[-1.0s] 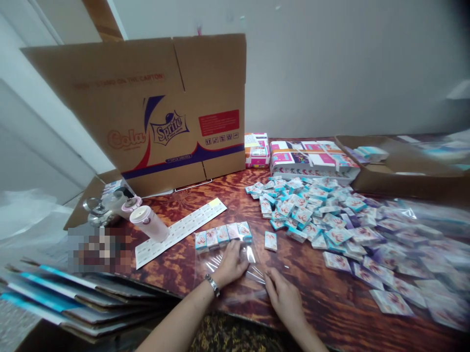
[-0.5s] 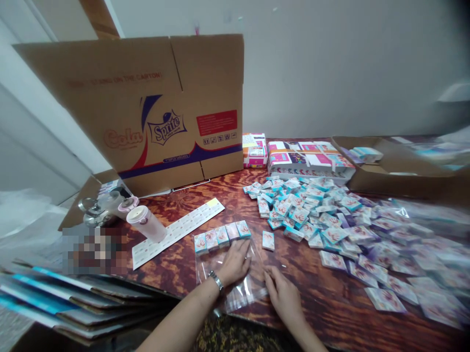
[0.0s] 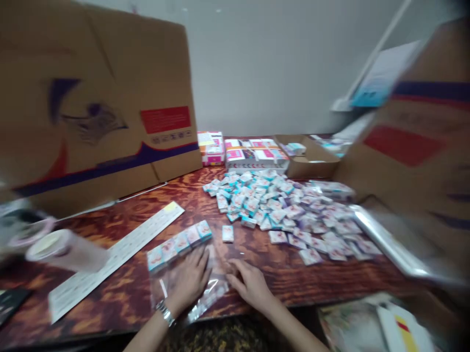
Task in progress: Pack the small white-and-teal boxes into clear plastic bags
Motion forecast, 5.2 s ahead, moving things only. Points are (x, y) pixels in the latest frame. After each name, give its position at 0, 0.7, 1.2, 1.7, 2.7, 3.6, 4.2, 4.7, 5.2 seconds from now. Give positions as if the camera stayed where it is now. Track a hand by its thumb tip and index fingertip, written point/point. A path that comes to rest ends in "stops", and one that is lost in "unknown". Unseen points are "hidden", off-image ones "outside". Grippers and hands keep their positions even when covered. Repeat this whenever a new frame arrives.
clear plastic bag of small boxes: (187, 274) (188, 269) (187, 270) (187, 268) (188, 269) (189, 267) (189, 267) stops
stack of white-and-purple boxes: (310, 256) (310, 256) (310, 256) (277, 256) (270, 255) (226, 285) (208, 251) (209, 250) (212, 247)
left hand: (211, 269)/(212, 250) (212, 269)/(214, 249) (212, 269)/(214, 249) (212, 269)/(214, 249) (213, 269)/(214, 250) (196, 264)/(201, 247) (203, 265)/(208, 247) (209, 265)/(213, 249) (212, 259)/(214, 246)
right hand: (233, 274)/(230, 264) (281, 257)/(284, 243) (286, 239)/(287, 229) (287, 264)/(273, 242) (278, 266)/(268, 252) (243, 294)/(227, 279) (214, 261)/(211, 243) (213, 291)/(209, 289) (211, 297)/(207, 289)

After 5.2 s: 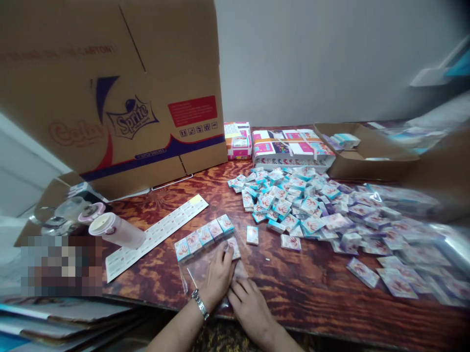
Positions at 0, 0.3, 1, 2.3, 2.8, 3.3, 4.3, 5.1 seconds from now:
stack of white-and-purple boxes: (232, 248) (233, 240) stops
stack of white-and-teal boxes: (253, 235) (253, 235) (253, 235) (250, 232) (266, 227) (262, 236) (264, 238) (230, 261)
left hand: (232, 261)/(234, 247) (234, 251)/(235, 236) (230, 251)/(231, 234) (235, 252)/(236, 238) (236, 252)/(236, 239) (235, 252)/(236, 239) (235, 250)/(237, 238) (216, 253)/(219, 240)
right hand: (229, 297)/(225, 288) (230, 298)/(225, 290) (230, 301)/(225, 289) (248, 231)/(249, 221) (271, 233)/(261, 220) (264, 239)/(256, 221) (271, 245)/(260, 234) (236, 274)/(223, 257)

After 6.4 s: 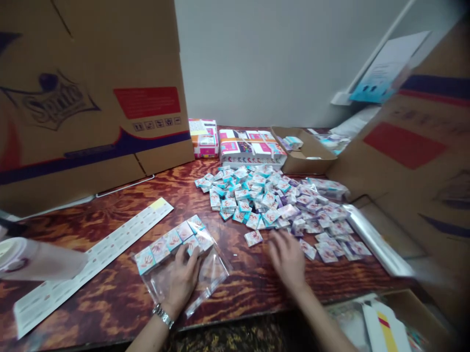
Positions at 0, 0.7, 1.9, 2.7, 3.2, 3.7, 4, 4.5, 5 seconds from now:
stack of white-and-purple boxes: hidden (276, 262) (275, 262) (271, 249) (276, 258) (277, 258) (278, 260) (277, 260) (226, 286)
left hand: (196, 260)/(197, 249) (193, 262)/(197, 249) (194, 261)/(198, 248) (194, 261)/(197, 249) (194, 261)/(198, 249) (194, 261)/(197, 249) (194, 262)/(198, 248) (194, 263)/(197, 247) (182, 280)/(184, 259)
right hand: (272, 247)/(271, 234) (272, 232)/(270, 223) (250, 224)/(247, 218) (271, 252)/(261, 232) (283, 265)/(275, 245) (283, 268)/(275, 253) (283, 271)/(276, 254) (282, 274)/(276, 256) (235, 299)/(221, 284)

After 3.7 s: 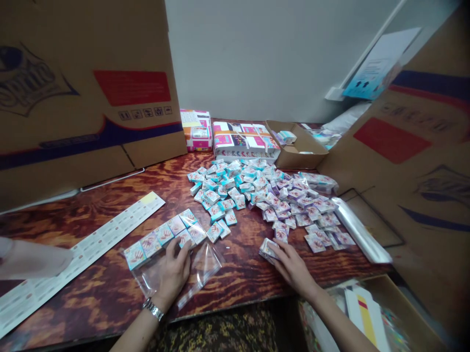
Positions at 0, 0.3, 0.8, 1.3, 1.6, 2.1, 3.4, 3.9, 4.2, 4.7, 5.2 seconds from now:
stack of white-and-purple boxes: (269, 249) (269, 251) (269, 251) (217, 278) (182, 266) (178, 259) (178, 246) stops
stack of white-and-teal boxes: (214, 232) (214, 232) (214, 232) (214, 232) (214, 232) (214, 232) (214, 232) (226, 232) (232, 236) (229, 216) (236, 233)
left hand: (187, 254)/(190, 243) (187, 255)/(191, 241) (187, 256)/(190, 240) (174, 273)/(176, 252) (167, 274)/(169, 253) (174, 281)/(177, 260) (179, 266)/(176, 245) stops
right hand: (274, 258)/(267, 244) (274, 261)/(268, 246) (273, 264)/(268, 248) (227, 289)/(213, 276) (189, 277)/(171, 264) (195, 281)/(185, 270) (204, 264)/(193, 255) (225, 237)/(224, 224) (231, 241)/(230, 229) (228, 219)/(227, 207) (238, 237)/(237, 220)

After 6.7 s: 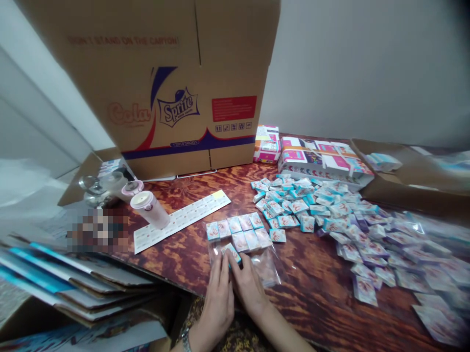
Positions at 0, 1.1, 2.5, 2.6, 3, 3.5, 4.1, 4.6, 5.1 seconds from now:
stack of white-and-teal boxes: (231, 254) (227, 244) stops
stack of white-and-purple boxes: (365, 289) (365, 289) (311, 281) (315, 271) (325, 263) (307, 266) (308, 265) (310, 270) (249, 283)
left hand: (228, 283)/(227, 257) (227, 281)/(226, 251) (234, 268)/(237, 246) (234, 268)/(237, 246) (235, 268)/(238, 247) (234, 268)/(238, 246) (234, 268)/(237, 246) (233, 276)/(234, 252) (216, 279)/(224, 263)
right hand: (239, 269)/(227, 251) (231, 269)/(221, 257) (314, 291)/(310, 266) (314, 279)/(310, 257) (324, 267)/(324, 249) (308, 275)/(309, 254) (311, 277)/(310, 259) (313, 285)/(315, 265) (258, 300)/(245, 280)

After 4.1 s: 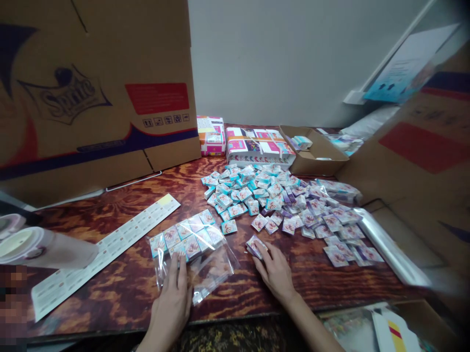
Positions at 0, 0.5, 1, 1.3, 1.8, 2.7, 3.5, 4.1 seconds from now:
stack of white-and-purple boxes: (256, 247) (257, 252) (191, 300) (167, 297) (160, 289) (162, 288) (156, 282) (153, 276)
left hand: (186, 280)/(185, 257) (183, 291)/(180, 266) (163, 304)/(171, 282) (157, 305)/(162, 277) (157, 306)/(158, 280) (159, 323)/(166, 289) (154, 311)/(152, 283) (157, 306)/(150, 278)
right hand: (258, 258)/(256, 242) (260, 264)/(260, 246) (210, 307)/(192, 294) (194, 296)/(172, 287) (184, 291)/(164, 279) (176, 293)/(167, 277) (178, 301)/(173, 304) (183, 286)/(176, 273)

